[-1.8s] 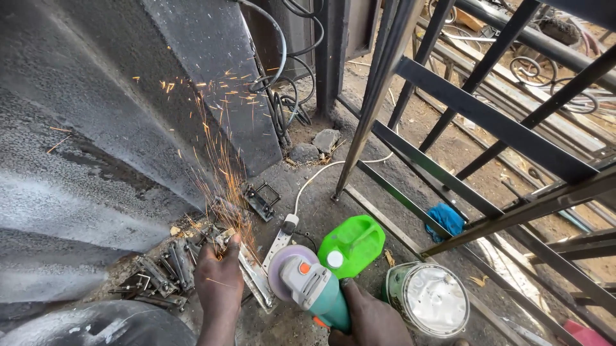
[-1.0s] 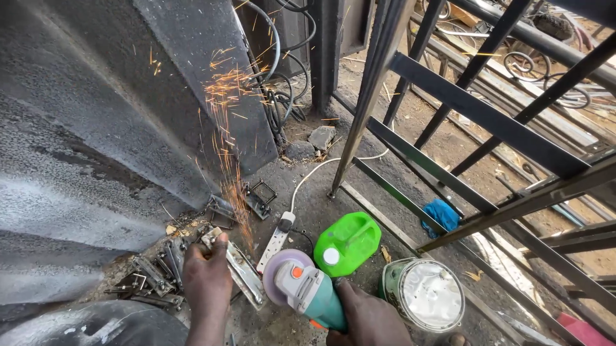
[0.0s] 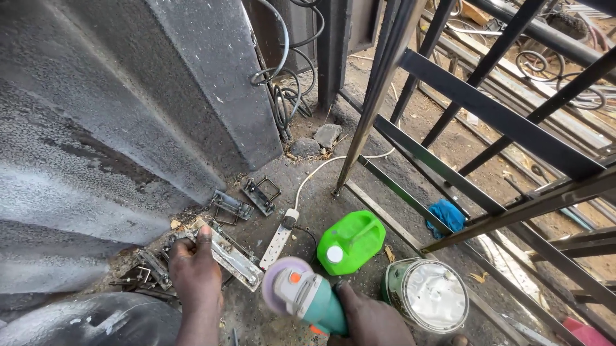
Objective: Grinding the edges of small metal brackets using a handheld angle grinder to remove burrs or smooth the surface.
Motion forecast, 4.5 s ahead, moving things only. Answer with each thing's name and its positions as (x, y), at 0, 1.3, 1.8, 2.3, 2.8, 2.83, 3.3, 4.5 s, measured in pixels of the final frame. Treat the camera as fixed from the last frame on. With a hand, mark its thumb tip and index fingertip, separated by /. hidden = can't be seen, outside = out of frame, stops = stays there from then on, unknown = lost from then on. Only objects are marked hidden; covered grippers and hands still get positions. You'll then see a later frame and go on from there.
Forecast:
teal angle grinder with purple disc: (308, 296) (328, 260) (339, 251) (341, 246) (329, 256) (329, 256) (326, 261) (350, 242)
steel bracket with rod: (229, 257) (290, 270) (295, 280) (289, 261) (294, 265) (294, 266) (291, 264) (302, 288)
left hand: (205, 228)/(205, 247) (234, 227)/(270, 238) (241, 230)/(280, 239) (240, 226)/(248, 227) (238, 230)/(248, 228) (238, 230)/(246, 225) (235, 229)/(244, 226) (312, 271)/(303, 247)
right hand: (334, 337)/(337, 294) (340, 308)/(355, 276) (348, 299)/(364, 270) (348, 295)/(365, 264) (341, 304)/(357, 275) (343, 305)/(357, 276) (341, 307)/(357, 271) (357, 289)/(376, 259)

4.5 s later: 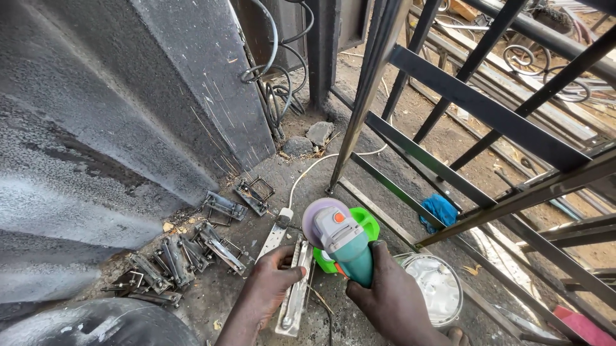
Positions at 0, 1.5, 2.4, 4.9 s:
teal angle grinder with purple disc: (343, 239) (345, 241) (327, 259) hidden
steel bracket with rod: (295, 287) (271, 259) (278, 277) hidden
left hand: (305, 270)/(296, 246) (261, 274)/(254, 255) (270, 283)/(278, 264) (222, 248)/(220, 256)
right hand: (350, 287)/(369, 255) (353, 287)/(371, 258) (349, 304)/(359, 267) unknown

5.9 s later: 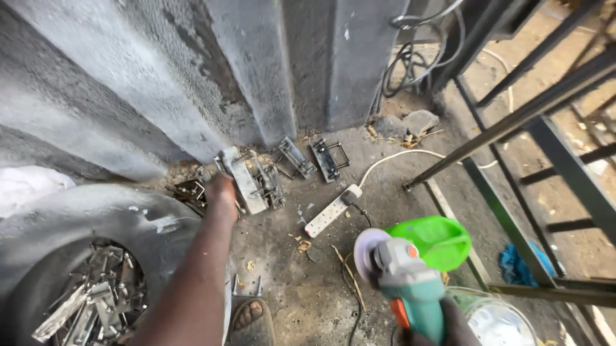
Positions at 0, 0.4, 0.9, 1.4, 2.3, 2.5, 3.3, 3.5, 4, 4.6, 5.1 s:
teal angle grinder with purple disc: (406, 279) (434, 269) (424, 266) (402, 268) (376, 274) (382, 271) (377, 273) (383, 268) (389, 274) (374, 276) (379, 274)
steel bracket with rod: (243, 180) (282, 236) (362, 222) (310, 222) (331, 237) (329, 234) (329, 239) (325, 235) (329, 254) (318, 256) (317, 254)
left hand: (227, 180)/(230, 182) (296, 209)/(241, 189) (367, 189)/(336, 178) (283, 178)/(289, 183) (322, 201)/(332, 211) (321, 196)/(330, 200) (320, 205)/(331, 213) (315, 199)/(325, 205) (322, 221)/(314, 218) (312, 221)/(315, 224) (302, 237)/(308, 226)
right hand: (445, 294)/(412, 299) (421, 313)/(433, 291) (413, 309)/(430, 295) (395, 318)/(418, 285) (406, 291)/(395, 274) (390, 328)/(398, 268) (395, 305)/(400, 275) (393, 325)/(408, 270) (387, 317)/(400, 272) (373, 327)/(390, 275) (384, 328)/(386, 273)

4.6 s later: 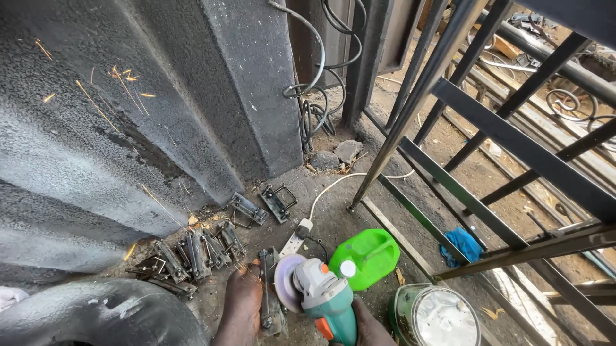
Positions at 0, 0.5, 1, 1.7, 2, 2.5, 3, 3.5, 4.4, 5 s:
teal angle grinder with purple disc: (322, 294) (324, 291) (321, 294) (312, 310) (312, 311) (308, 318) (308, 317) (305, 318) (312, 312) (328, 292)
steel bracket with rod: (270, 291) (269, 290) (264, 290) (243, 263) (241, 261) (231, 260) (228, 258) (229, 256) (234, 253) (259, 269)
left hand: (258, 262)/(264, 263) (253, 278)/(259, 267) (250, 274)/(260, 272) (211, 234)/(235, 236) (202, 232)/(231, 230) (190, 233)/(208, 237) (184, 231)/(203, 235) (179, 231)/(191, 238) (191, 229)/(196, 239) (224, 234)/(229, 244)
right hand: (327, 339)/(337, 290) (335, 336)/(332, 289) (329, 345)/(337, 285) outside/(326, 298) outside/(327, 296) outside/(324, 306) outside/(323, 303) outside/(317, 302) outside/(328, 297) (338, 343)/(333, 295)

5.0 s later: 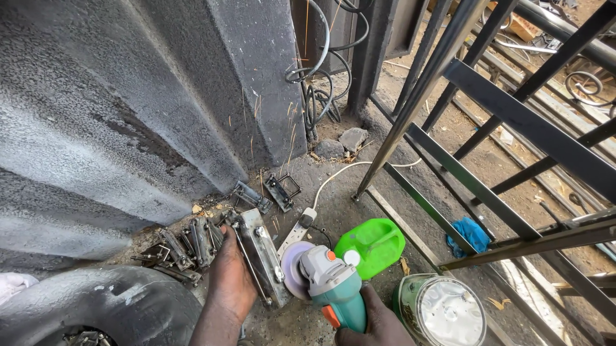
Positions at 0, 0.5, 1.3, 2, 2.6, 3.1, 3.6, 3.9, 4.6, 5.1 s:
teal angle grinder with purple disc: (331, 283) (339, 268) (349, 259) (347, 261) (373, 247) (356, 253) (351, 259) (353, 256) (360, 251) (355, 255)
steel bracket with rod: (261, 259) (287, 274) (297, 300) (295, 301) (301, 277) (301, 284) (301, 278) (300, 279) (294, 278) (295, 271)
left hand: (224, 224)/(231, 233) (256, 235)/(279, 238) (287, 249)/(287, 261) (289, 248)/(289, 263) (301, 265)/(294, 254) (305, 270)/(300, 252) (285, 238)/(295, 243) (275, 238)/(301, 248) (297, 257)/(291, 249) (298, 261)/(291, 258)
right hand: (340, 334)/(336, 285) (343, 318)/(345, 276) (355, 309)/(369, 276) (357, 313)/(367, 276) (368, 289)/(384, 274) (362, 302)/(380, 277) (358, 308)/(375, 282) (361, 306)/(376, 278) (365, 300)/(384, 275) (362, 305)/(379, 275)

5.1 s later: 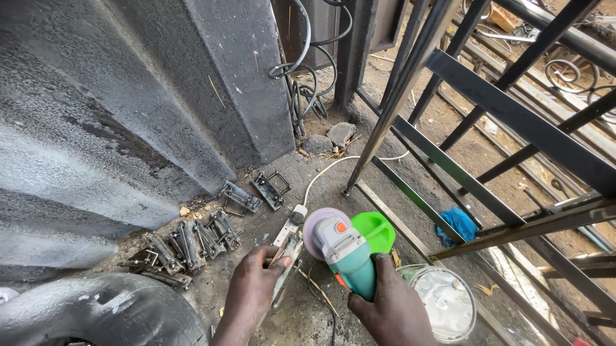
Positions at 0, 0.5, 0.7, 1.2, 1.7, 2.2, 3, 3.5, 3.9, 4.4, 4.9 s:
teal angle grinder with purple disc: (345, 250) (344, 249) (342, 250) (339, 254) (340, 252) (335, 260) (342, 254) (320, 275) (314, 284) (317, 277) (316, 277)
steel bracket with rod: (285, 269) (295, 279) (291, 279) (277, 269) (281, 270) (278, 272) (266, 268) (243, 248) (237, 246) (238, 246) (257, 256)
left hand: (288, 259)/(281, 256) (299, 276)/(292, 278) (293, 275)/(288, 275) (279, 269)/(277, 253) (284, 270)/(281, 256) (280, 274)/(274, 254) (262, 256)/(264, 252) (236, 235)/(206, 239) (232, 233)/(225, 247) (232, 232)/(213, 231) (251, 239)/(221, 236)
right hand: (352, 300)/(369, 269) (356, 299)/(370, 271) (358, 301)/(371, 275) (356, 304)/(368, 273) (357, 303)/(371, 277) (354, 310)/(368, 274) (356, 304)/(370, 274) (337, 328)/(347, 285) (333, 336)/(346, 297) (337, 330)/(343, 284) (339, 327)/(350, 291)

